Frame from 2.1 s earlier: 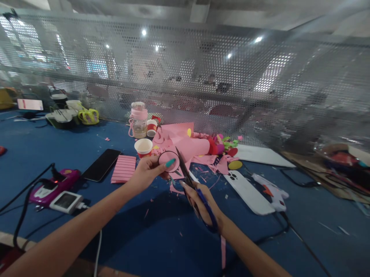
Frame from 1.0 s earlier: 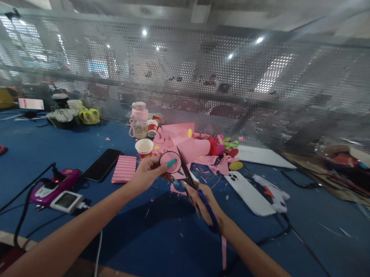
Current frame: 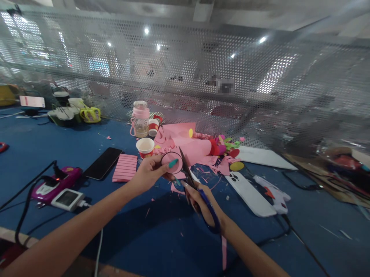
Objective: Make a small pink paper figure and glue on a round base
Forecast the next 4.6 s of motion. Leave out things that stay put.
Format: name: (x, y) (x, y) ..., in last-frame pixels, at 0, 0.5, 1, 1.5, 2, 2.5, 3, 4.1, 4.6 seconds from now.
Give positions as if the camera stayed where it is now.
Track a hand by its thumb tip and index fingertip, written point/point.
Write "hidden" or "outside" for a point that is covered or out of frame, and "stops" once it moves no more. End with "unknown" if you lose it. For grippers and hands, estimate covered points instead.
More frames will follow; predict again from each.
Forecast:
right hand: (183, 181)/(185, 192) (184, 180)/(192, 197) (182, 181)/(188, 194) (182, 181)/(188, 194) (181, 181)/(188, 194) (182, 182)/(185, 194) (181, 182)/(185, 194) (182, 182)/(190, 195) (181, 182)/(189, 195)

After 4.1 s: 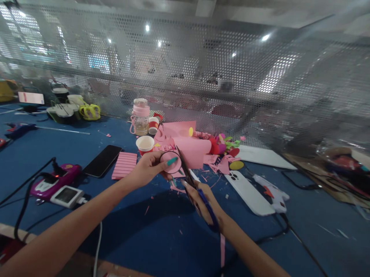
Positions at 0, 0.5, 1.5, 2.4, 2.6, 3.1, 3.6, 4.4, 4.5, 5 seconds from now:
left hand: (177, 162)/(172, 164) (178, 164)/(171, 165) (176, 168)/(172, 166) (173, 167)/(171, 167) (173, 167)/(169, 166) (176, 160)/(171, 157) (180, 163)/(173, 164) (178, 161)/(170, 158) stops

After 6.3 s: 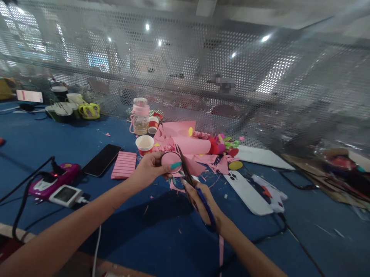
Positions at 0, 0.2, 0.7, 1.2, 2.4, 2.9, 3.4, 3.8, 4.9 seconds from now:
left hand: (182, 169)/(174, 163) (182, 168)/(175, 161) (179, 167)/(174, 157) (178, 164)/(173, 157) (175, 162)/(172, 157) (175, 161)/(172, 157) (174, 162)/(172, 156) stops

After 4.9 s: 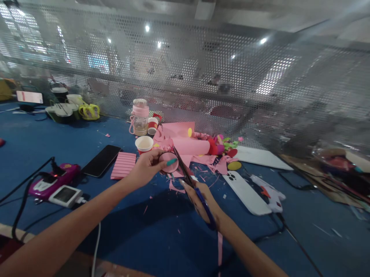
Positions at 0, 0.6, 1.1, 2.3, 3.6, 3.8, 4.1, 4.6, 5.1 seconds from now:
blue-handled scissors: (193, 184) (193, 184) (193, 185) (203, 178) (215, 171) (212, 172) (224, 185) stops
pink paper circle: (168, 162) (167, 161) (166, 161) (163, 157) (169, 171) (173, 201) (171, 209) (172, 199) (166, 177)
large pink paper sheet: (189, 148) (189, 147) (188, 148) (184, 150) (184, 150) (184, 150) (184, 150) (180, 146) (180, 142)
left hand: (172, 163)/(169, 159) (171, 163)/(166, 162) (168, 162)/(166, 160) (169, 164)/(165, 148) (173, 169)/(169, 165) (178, 194)/(180, 192) (177, 203)/(184, 202) (177, 192)/(180, 192) (167, 174)/(169, 167)
right hand: (180, 180)/(184, 191) (179, 180)/(188, 192) (179, 181)/(189, 194) (192, 170)/(195, 181) (208, 174)/(214, 176) (208, 173)/(214, 172) (187, 177)/(189, 161) (185, 156)/(179, 151) (192, 150)/(190, 141)

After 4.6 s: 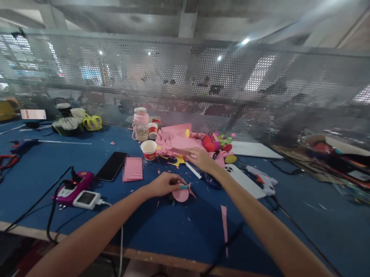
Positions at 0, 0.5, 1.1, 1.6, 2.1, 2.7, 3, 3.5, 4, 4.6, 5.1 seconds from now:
pink paper circle: (180, 193) (172, 174) (173, 174) stops
white hot glue gun: (263, 178) (263, 178) (263, 178) (260, 172) (224, 150) (207, 156) (203, 157) (194, 161) stops
red paper cup: (149, 150) (149, 150) (149, 150) (149, 150) (149, 148) (142, 143) stops
left hand: (184, 187)/(186, 187) (173, 173)/(174, 166) (171, 169)/(175, 164) (173, 175)/(177, 165) (158, 146)/(142, 131) (163, 153)/(158, 140) (177, 191)/(175, 169) (180, 196)/(179, 178) stops
right hand: (187, 155)/(181, 151) (192, 149)/(189, 141) (197, 162)/(198, 159) (252, 169)/(268, 168) (215, 156)/(225, 155) (201, 163)/(209, 160) (201, 164)/(206, 160) (197, 167)/(198, 162) (198, 168)/(198, 163) stops

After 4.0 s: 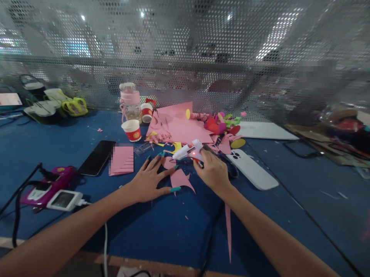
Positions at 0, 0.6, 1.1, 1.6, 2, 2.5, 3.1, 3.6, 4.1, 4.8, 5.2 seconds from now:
white hot glue gun: (191, 151) (190, 151) (191, 151) (192, 151) (190, 151) (190, 151) (212, 144) (213, 148) (212, 140) (187, 144) (186, 147)
right hand: (196, 157)/(197, 151) (198, 157)/(197, 151) (199, 157)/(198, 151) (198, 157)/(199, 152) (197, 158)/(197, 152) (198, 157)/(199, 152) (208, 151)/(216, 148) (209, 152)/(225, 149) (209, 145)/(219, 141) (187, 148)/(191, 143) (185, 145)/(194, 138)

